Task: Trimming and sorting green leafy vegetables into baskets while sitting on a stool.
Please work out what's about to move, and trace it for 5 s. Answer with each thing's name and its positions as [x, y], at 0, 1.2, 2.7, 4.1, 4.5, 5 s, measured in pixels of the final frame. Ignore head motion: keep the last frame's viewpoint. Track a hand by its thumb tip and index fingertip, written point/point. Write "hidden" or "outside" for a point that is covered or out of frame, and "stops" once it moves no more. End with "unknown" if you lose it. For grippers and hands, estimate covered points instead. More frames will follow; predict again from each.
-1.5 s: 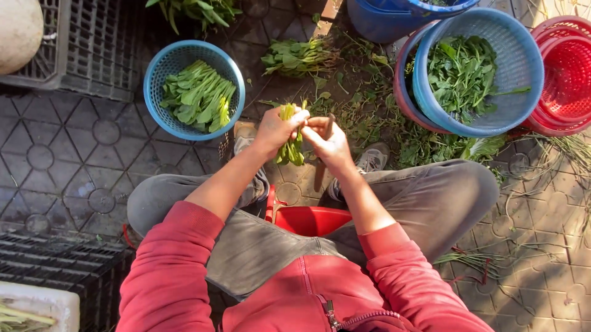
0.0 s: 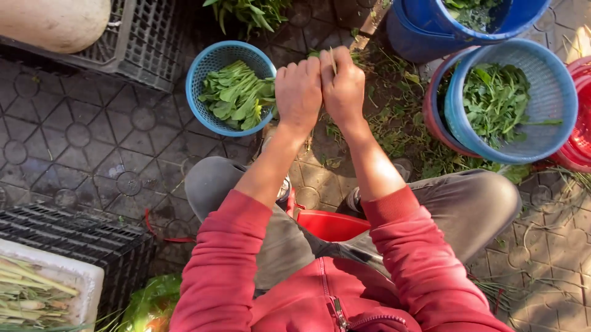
knife: [333, 66] [326, 158] [264, 104] hidden hidden [369, 162]
bunch of trimmed leafy greens: [282, 92] [242, 103] [232, 86] [235, 93] stops
bunch of trimmed leafy greens: hidden hidden hidden [335, 96] [363, 118] [326, 117]
left hand: [315, 65]/[314, 74] [261, 109]/[248, 93] [251, 99]/[242, 85] [251, 102]/[244, 90] [363, 118]/[360, 111] [364, 117]/[355, 123]
right hand: [326, 57]/[334, 71] [307, 134]/[308, 134] [253, 80]/[255, 75] [364, 102]/[366, 102] [382, 120]/[380, 119] [374, 118]/[368, 106]

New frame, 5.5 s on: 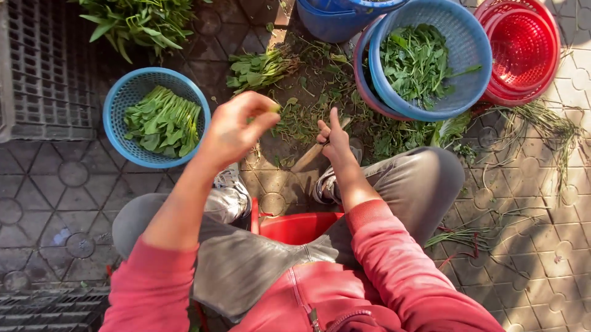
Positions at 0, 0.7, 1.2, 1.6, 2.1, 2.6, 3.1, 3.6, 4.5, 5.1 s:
knife: [319, 146] [290, 94] [303, 124] [321, 162] [317, 157] [304, 165] [306, 126] [308, 123] [284, 123] [289, 143]
bunch of trimmed leafy greens: [270, 109] [164, 78] [246, 105] [253, 120] [259, 121] [271, 153] [250, 121] [267, 124] [258, 125] [134, 79]
left hand: [276, 117]/[276, 111] [164, 74]/[178, 71] [282, 112]/[277, 104] [282, 116]/[281, 120] [288, 125]/[281, 134] [287, 152]/[281, 158] [283, 124]/[281, 123] [276, 125]/[276, 121] [251, 92]/[267, 88] [109, 40]/[136, 45]
right hand: [333, 108]/[326, 119] [294, 97]/[294, 90] [300, 112]/[298, 108] [307, 117]/[300, 110] [300, 121]/[295, 111] [287, 120]/[282, 119] [281, 125]/[287, 115] [287, 128]/[299, 112] [260, 116]/[264, 109] [256, 139]/[259, 146]

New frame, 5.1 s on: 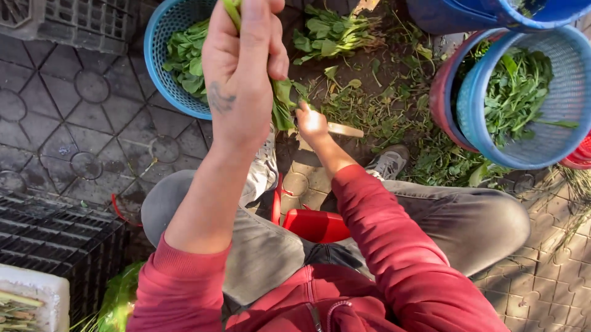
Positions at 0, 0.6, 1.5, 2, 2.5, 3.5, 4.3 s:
knife: [332, 127] [370, 166] [376, 150] [378, 142] [349, 105] [389, 99] [369, 174]
bunch of trimmed leafy greens: [263, 65] [352, 126] [353, 128] [333, 110] [217, 110] [342, 78] [323, 120]
handful of leafy greens with roots: hidden hidden hidden hidden [337, 53] [345, 116] [350, 149]
left hand: [258, 5]/[279, 15] [373, 97]/[379, 97] [378, 103]/[389, 102] [346, 78]/[356, 85] [174, 96]/[173, 81] [376, 79]/[361, 82] [347, 130]/[342, 126]
right hand: [299, 112]/[299, 119] [377, 131]/[366, 120] [367, 122]/[373, 112] [411, 101]/[390, 90] [368, 66]/[364, 64] [370, 96]/[372, 108] [377, 129]/[371, 113]

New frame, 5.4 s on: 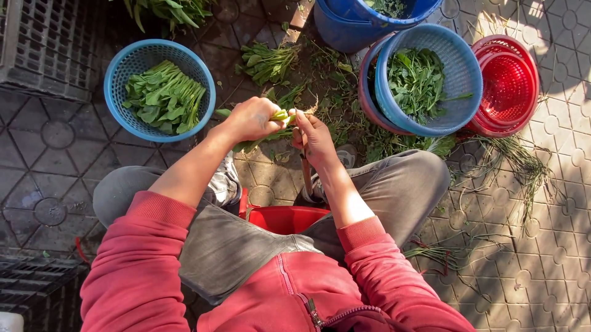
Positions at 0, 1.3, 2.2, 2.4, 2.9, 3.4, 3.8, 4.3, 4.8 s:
knife: [306, 160] [301, 123] [319, 121] [302, 84] [271, 114] [278, 151] [272, 153] [235, 134] [269, 140]
bunch of trimmed leafy greens: [263, 124] [256, 122] [273, 142] [263, 78] [140, 92] [173, 99] [175, 100] [175, 102] [176, 105]
left hand: [283, 126]/[272, 129] [267, 92]/[271, 95] [303, 131]/[304, 135] [280, 113]/[264, 65] [148, 102]/[129, 82] [192, 102]/[176, 86] [188, 93]/[170, 85] [175, 90]/[173, 87] [169, 95]/[167, 93]
right hand: [298, 112]/[292, 114] [286, 115]/[293, 106] [288, 107]/[285, 99] [273, 52]/[271, 53] [273, 63]/[256, 71] [266, 134]/[267, 141] [257, 138]/[258, 144] [218, 125]/[218, 126] [258, 132]/[253, 130]

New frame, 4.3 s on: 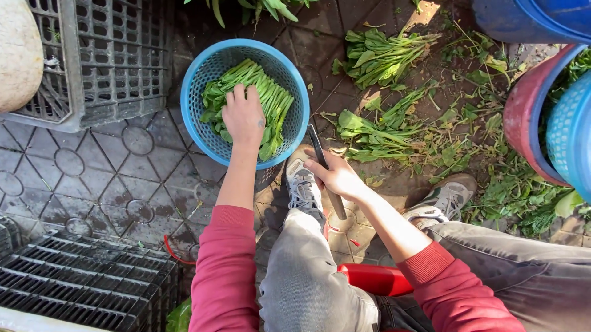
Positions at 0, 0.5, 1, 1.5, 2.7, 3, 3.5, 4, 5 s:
knife: [326, 172] [363, 172] [418, 140] [399, 147] [455, 214] [428, 205] [435, 201] [537, 221] [451, 186]
small bunch of leafy green stems: hidden hidden hidden [365, 153] [395, 149] [413, 160] [376, 175] [448, 225] [364, 148]
left hand: [253, 96]/[250, 91] [244, 96]/[242, 94] [237, 132]/[225, 119] [187, 241]/[179, 230] [406, 145]/[402, 141] [406, 159]/[399, 160] [413, 170]/[410, 173] [517, 234]/[537, 179] [428, 175]/[430, 161]
right hand: [306, 162]/[305, 155] [350, 160]/[344, 155] [415, 149]/[413, 144] [393, 166]/[392, 162] [481, 194]/[459, 164] [433, 181]/[428, 156] [448, 179]/[433, 165] [511, 205]/[510, 201] [447, 163]/[439, 144]

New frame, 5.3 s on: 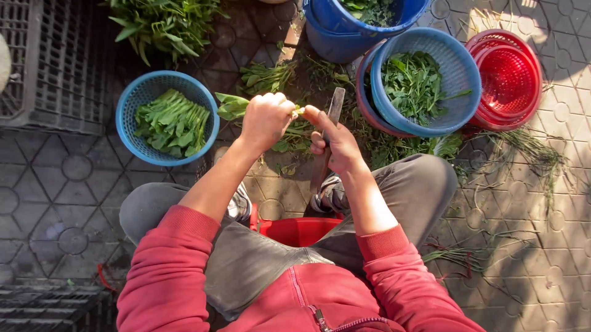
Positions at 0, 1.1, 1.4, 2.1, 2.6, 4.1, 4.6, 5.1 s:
knife: [328, 136] [316, 143] [315, 119] [308, 126] hidden [319, 127] [307, 143] [305, 140]
small bunch of leafy green stems: [254, 108] [281, 144] [272, 141] [280, 133] [275, 116] [285, 136] [276, 131] [278, 138]
left hand: [293, 115]/[288, 112] [291, 139]/[279, 144] [282, 135]/[270, 140] [284, 103]/[295, 101] [279, 90]/[296, 95] [287, 131]/[285, 134] [292, 119]/[290, 126] [281, 108]/[289, 111]
right hand: [319, 112]/[308, 107] [311, 117]/[303, 117] [306, 123]/[306, 119] [287, 121]/[291, 117] [304, 109]/[302, 104] [296, 128]/[301, 121] [288, 127]/[293, 123] [284, 127]/[285, 123]

